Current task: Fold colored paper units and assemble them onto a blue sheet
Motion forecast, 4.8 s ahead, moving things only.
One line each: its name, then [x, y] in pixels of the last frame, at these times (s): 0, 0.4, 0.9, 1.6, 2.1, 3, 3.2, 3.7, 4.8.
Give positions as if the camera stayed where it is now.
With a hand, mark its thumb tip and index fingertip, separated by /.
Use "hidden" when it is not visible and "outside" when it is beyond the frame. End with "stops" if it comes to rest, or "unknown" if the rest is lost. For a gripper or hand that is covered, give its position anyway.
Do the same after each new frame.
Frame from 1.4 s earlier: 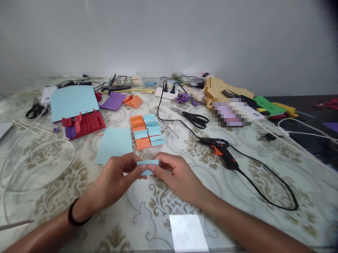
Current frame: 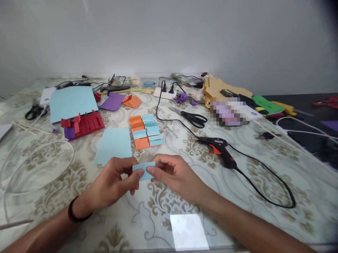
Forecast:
small folded light blue paper: [144, 171] [145, 165] [146, 169] [147, 166] [147, 164] [146, 177] [143, 174] [148, 170] [155, 163]
left hand: [144, 171]/[137, 186] [143, 165]/[139, 185] [150, 175]/[143, 193] [147, 172]/[142, 189] [145, 169]/[138, 180] [147, 176]/[144, 184] [143, 172]/[139, 181] [144, 172]/[141, 182] [139, 167]/[134, 174]
right hand: [144, 171]/[154, 177] [146, 165]/[159, 174] [147, 166]/[155, 173] [149, 166]/[157, 178] [150, 165]/[148, 169] [154, 183]/[162, 181] [160, 175]/[163, 173] [151, 169]/[160, 175] [154, 163]/[158, 167]

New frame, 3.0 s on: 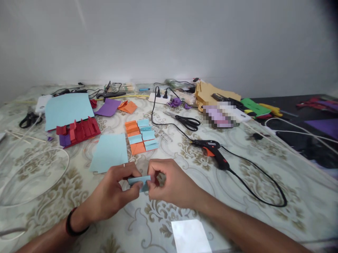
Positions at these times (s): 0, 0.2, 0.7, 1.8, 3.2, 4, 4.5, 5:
small folded light blue paper: [141, 182] [138, 179] [142, 175] [149, 167] [145, 155] [134, 158] [130, 163] [127, 165]
black hot glue gun with orange trigger: [212, 147] [212, 147] [212, 147] [212, 147] [212, 147] [212, 147] [212, 148] [228, 127]
left hand: [143, 181]/[139, 189] [138, 177]/[134, 186] [139, 177]/[137, 187] [134, 172]/[130, 179] [143, 177]/[141, 154] [135, 168]/[135, 148] [130, 162]/[136, 152] [129, 157]/[136, 154]
right hand: [149, 188]/[157, 185] [155, 179]/[158, 177] [145, 174]/[154, 179] [148, 168]/[153, 171] [148, 164]/[150, 165] [195, 172]/[188, 169] [218, 156]/[222, 160] [217, 146]/[218, 144]

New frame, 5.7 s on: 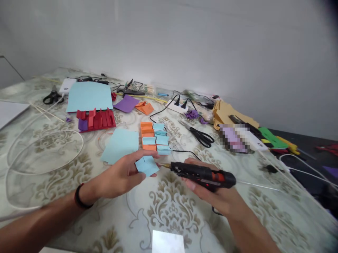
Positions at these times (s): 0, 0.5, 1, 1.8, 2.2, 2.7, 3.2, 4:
black hot glue gun with orange trigger: [206, 176] [184, 182] [183, 184] [188, 180] [189, 176] [190, 175] [186, 174] [182, 157]
left hand: [149, 176]/[160, 156] [150, 183]/[161, 152] [150, 182]/[161, 152] [150, 179]/[161, 150] [149, 177]/[160, 149] [148, 176]/[161, 148] [144, 176]/[163, 151] [153, 186]/[162, 159]
right hand: [186, 180]/[189, 185] [169, 186]/[176, 193] [168, 185]/[178, 193] [171, 180]/[183, 189] [173, 177]/[184, 185] [174, 175]/[184, 183] [171, 174]/[182, 183] [184, 167]/[186, 150]

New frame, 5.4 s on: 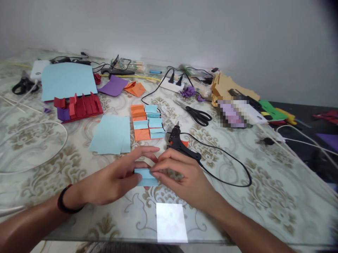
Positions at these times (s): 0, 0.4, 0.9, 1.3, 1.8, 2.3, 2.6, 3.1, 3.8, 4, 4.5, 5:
small folded light blue paper: [146, 177] [148, 174] [150, 173] [150, 171] [152, 164] [151, 163] [150, 161] [151, 162] [149, 166] [150, 162] [151, 166] [148, 162]
left hand: [143, 178]/[160, 152] [148, 175]/[156, 160] [152, 175]/[146, 180] [153, 169]/[145, 175] [150, 162]/[146, 154] [147, 158]/[144, 157] [148, 162]/[145, 161] [148, 163]/[147, 155] [150, 173]/[148, 179] [149, 165]/[149, 157] [150, 169]/[154, 167] [149, 175]/[143, 164]
right hand: [154, 172]/[151, 173] [154, 171]/[155, 173] [154, 173]/[155, 177] [150, 171]/[159, 177] [159, 160]/[160, 167] [160, 164]/[156, 162] [158, 167]/[155, 166] [157, 171]/[153, 160] [156, 172]/[149, 168] [159, 172]/[149, 167] [155, 170]/[154, 169] [152, 173]/[150, 168]

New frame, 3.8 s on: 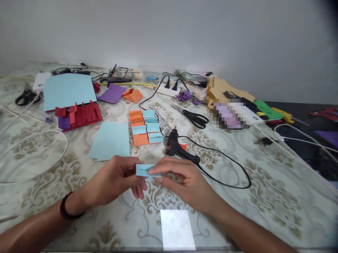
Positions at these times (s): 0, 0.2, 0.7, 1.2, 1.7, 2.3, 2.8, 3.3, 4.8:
small folded light blue paper: [148, 171] [148, 168] [150, 171] [146, 167] [139, 160] [136, 161] [138, 159] [142, 161] [141, 161]
black hot glue gun with orange trigger: [174, 142] [174, 142] [174, 142] [174, 142] [173, 143] [186, 139] [214, 134] [177, 169] [180, 163]
left hand: [149, 179]/[147, 185] [148, 171]/[148, 163] [148, 174]/[152, 172] [148, 180]/[142, 169] [133, 160]/[143, 153] [133, 159]/[145, 153] [132, 165]/[146, 147] [133, 167]/[148, 148] [132, 168]/[150, 146]
right hand: [155, 177]/[147, 173] [157, 177]/[148, 172] [154, 175]/[152, 174] [151, 178]/[148, 174] [167, 158]/[166, 145] [186, 147]/[186, 143] [192, 138]/[192, 147] [163, 175]/[175, 180] [164, 166]/[180, 172]

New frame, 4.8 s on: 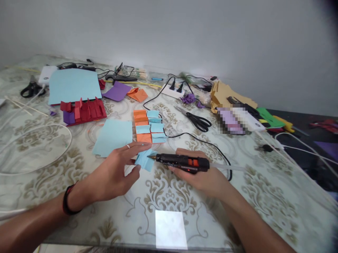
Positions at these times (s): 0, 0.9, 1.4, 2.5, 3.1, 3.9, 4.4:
small folded light blue paper: [146, 160] [146, 159] [144, 155] [160, 167] [157, 170] [155, 169] [155, 172]
black hot glue gun with orange trigger: [186, 163] [186, 160] hidden [183, 137] stops
left hand: [137, 166]/[155, 145] [137, 166]/[155, 145] [136, 163]/[149, 143] [155, 182]/[162, 154] [150, 169]/[154, 161] [153, 170]/[153, 170] [157, 174]/[154, 183]

